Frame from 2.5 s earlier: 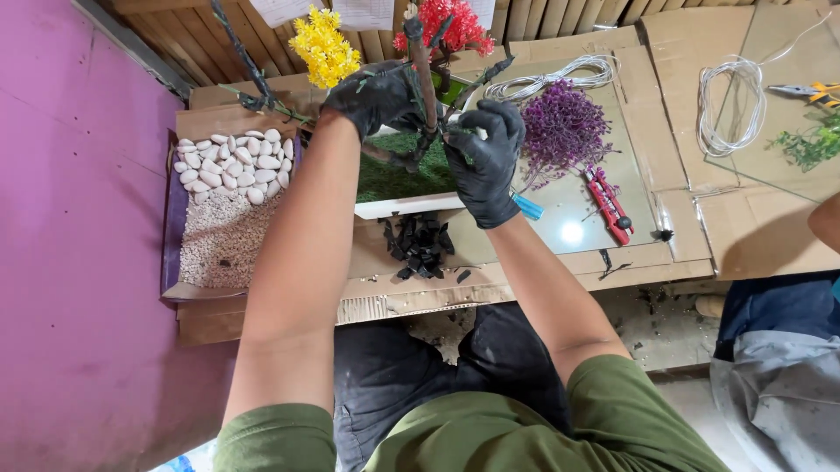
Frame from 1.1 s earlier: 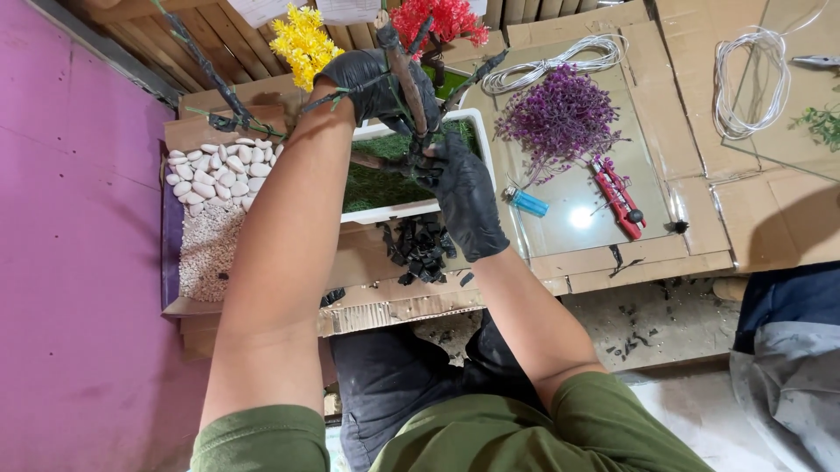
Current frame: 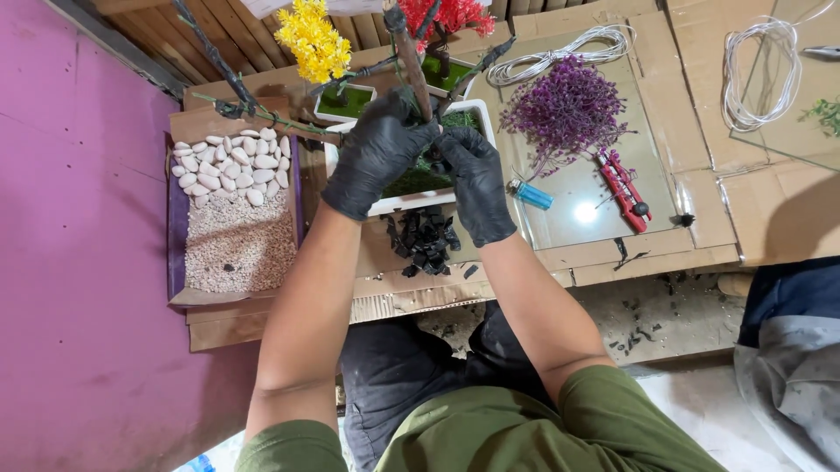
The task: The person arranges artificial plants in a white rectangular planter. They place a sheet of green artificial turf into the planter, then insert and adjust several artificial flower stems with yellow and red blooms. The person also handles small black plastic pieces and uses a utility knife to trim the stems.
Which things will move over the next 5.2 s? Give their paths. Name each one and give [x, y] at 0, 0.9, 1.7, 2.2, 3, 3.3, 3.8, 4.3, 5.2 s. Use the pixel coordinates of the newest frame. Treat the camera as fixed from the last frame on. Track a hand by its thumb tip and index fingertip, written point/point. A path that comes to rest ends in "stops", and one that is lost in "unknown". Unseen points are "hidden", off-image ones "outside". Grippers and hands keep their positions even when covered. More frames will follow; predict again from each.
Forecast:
blue lighter: [532, 194] [523, 193] [469, 162] [463, 158] [479, 131] [487, 128] [486, 122] [488, 107] [492, 117]
left hand: [440, 114]/[429, 105] [440, 120]/[430, 117] [440, 117]/[426, 120] [441, 115]/[425, 112] [438, 128]/[421, 110] [435, 128]/[425, 116] [418, 114]/[414, 106] [391, 57]/[422, 58] [393, 53]/[422, 74]
right hand: [444, 137]/[439, 144] [521, 195]/[527, 187] [445, 158]/[454, 164] [442, 155]/[462, 146] [446, 131]/[453, 133] [457, 123]/[457, 135] [442, 124]/[454, 125] [446, 117]/[455, 116] [452, 129]/[459, 127]

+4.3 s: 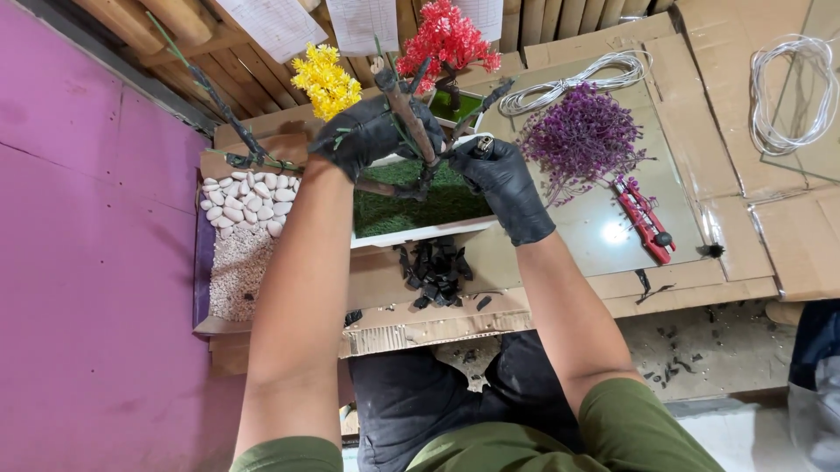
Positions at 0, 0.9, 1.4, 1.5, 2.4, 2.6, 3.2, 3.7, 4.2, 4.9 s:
blue lighter: [484, 148] [487, 159] [484, 153] [483, 151] [482, 136] [477, 125] [493, 143] [474, 157] [455, 169] [478, 167]
left hand: [391, 104]/[421, 102] [396, 96]/[425, 115] [388, 97]/[414, 97] [390, 99]/[413, 98] [356, 121]/[408, 95] [352, 109]/[404, 98] [378, 104]/[399, 122] [408, 131]/[398, 148] [418, 130]/[414, 138] [429, 129]/[425, 125]
right hand: [447, 156]/[456, 154] [453, 167]/[460, 166] [452, 157]/[455, 144] [458, 160]/[455, 144] [447, 148]/[448, 136] [440, 141]/[442, 128] [452, 146]/[458, 116] [453, 147]/[448, 143] [472, 145]/[433, 137] [462, 180]/[466, 171]

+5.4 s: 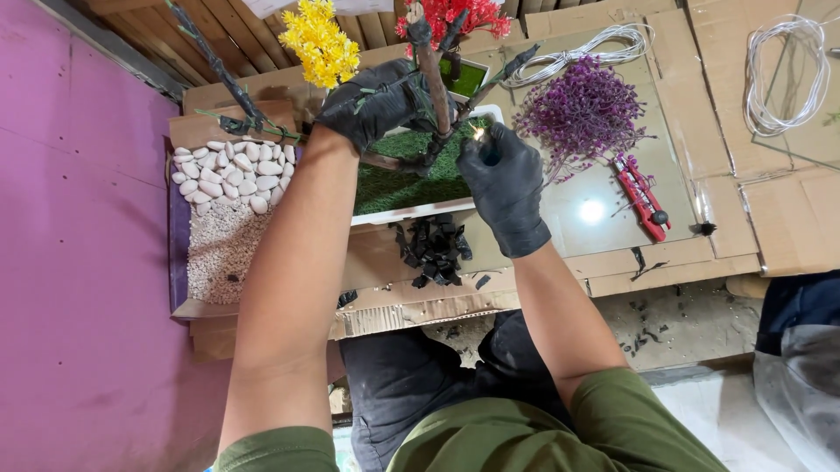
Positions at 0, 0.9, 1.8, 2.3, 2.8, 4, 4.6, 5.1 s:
blue lighter: [486, 146] [479, 138] [500, 161] [475, 145] hidden [493, 143] [487, 140] [480, 139]
left hand: [442, 101]/[441, 91] [424, 75]/[439, 58] [406, 66]/[430, 59] [386, 61]/[417, 54] [412, 69]/[427, 62] [410, 59]/[425, 53] [409, 60]/[424, 57] [424, 90]/[425, 58]
right hand: [467, 145]/[481, 137] [460, 141]/[467, 134] [476, 162]/[485, 159] [468, 130]/[462, 109] [474, 107]/[470, 117] [473, 149]/[489, 138] [465, 130]/[481, 132] [459, 139]/[487, 130]

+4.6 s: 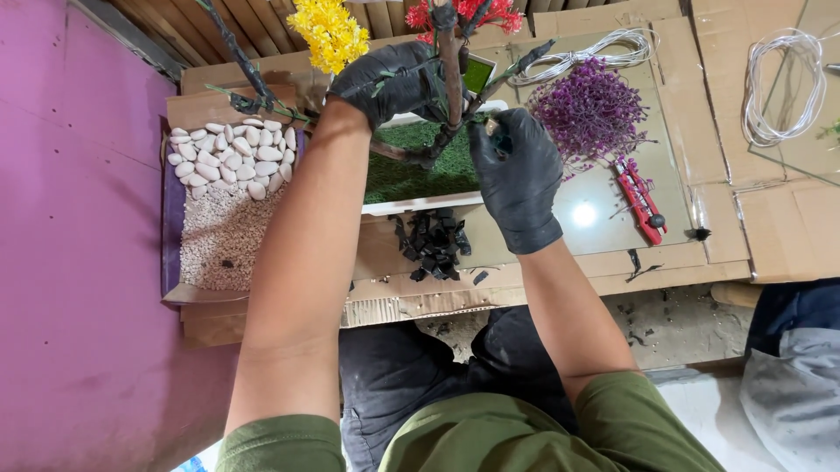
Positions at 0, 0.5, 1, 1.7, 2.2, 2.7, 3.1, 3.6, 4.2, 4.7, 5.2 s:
blue lighter: [497, 136] [490, 135] [486, 135] [521, 155] [485, 140] [494, 141] [502, 141] [510, 141] [520, 138] [499, 109] [490, 119]
left hand: [419, 52]/[435, 50] [433, 84]/[435, 52] [431, 87]/[434, 62] [428, 53]/[442, 44] [396, 58]/[428, 42] [441, 110]/[445, 99] [472, 122]/[472, 110] [466, 132]/[464, 114] [474, 140]/[463, 112] [450, 116]/[460, 106] [476, 134]/[470, 110]
right hand: [476, 125]/[492, 128] [469, 134]/[498, 127] [462, 135]/[491, 128] [495, 153]/[523, 149] [494, 132]/[477, 102] [487, 98]/[465, 99] [498, 119]/[477, 107] [507, 139]/[495, 118] [490, 136]/[509, 124] [486, 122]/[500, 88] [470, 129]/[493, 99]

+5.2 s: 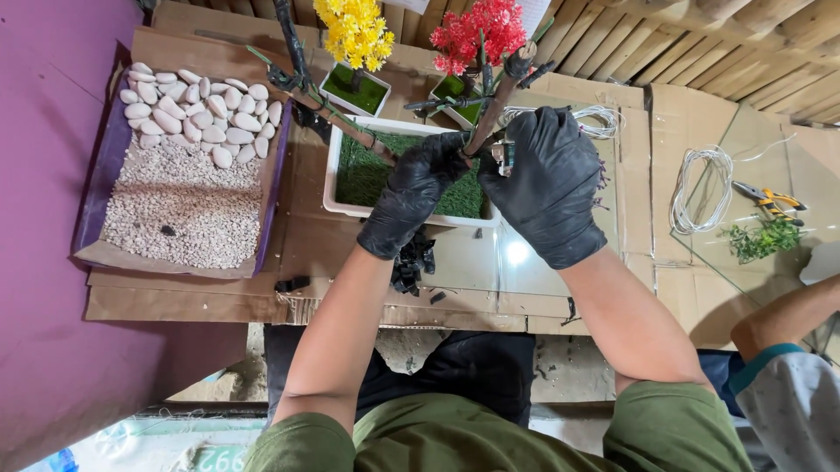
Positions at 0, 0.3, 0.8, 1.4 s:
right hand: [483, 159]/[515, 139] [494, 154]/[518, 139] [481, 162]/[513, 156] [476, 154]/[505, 156]

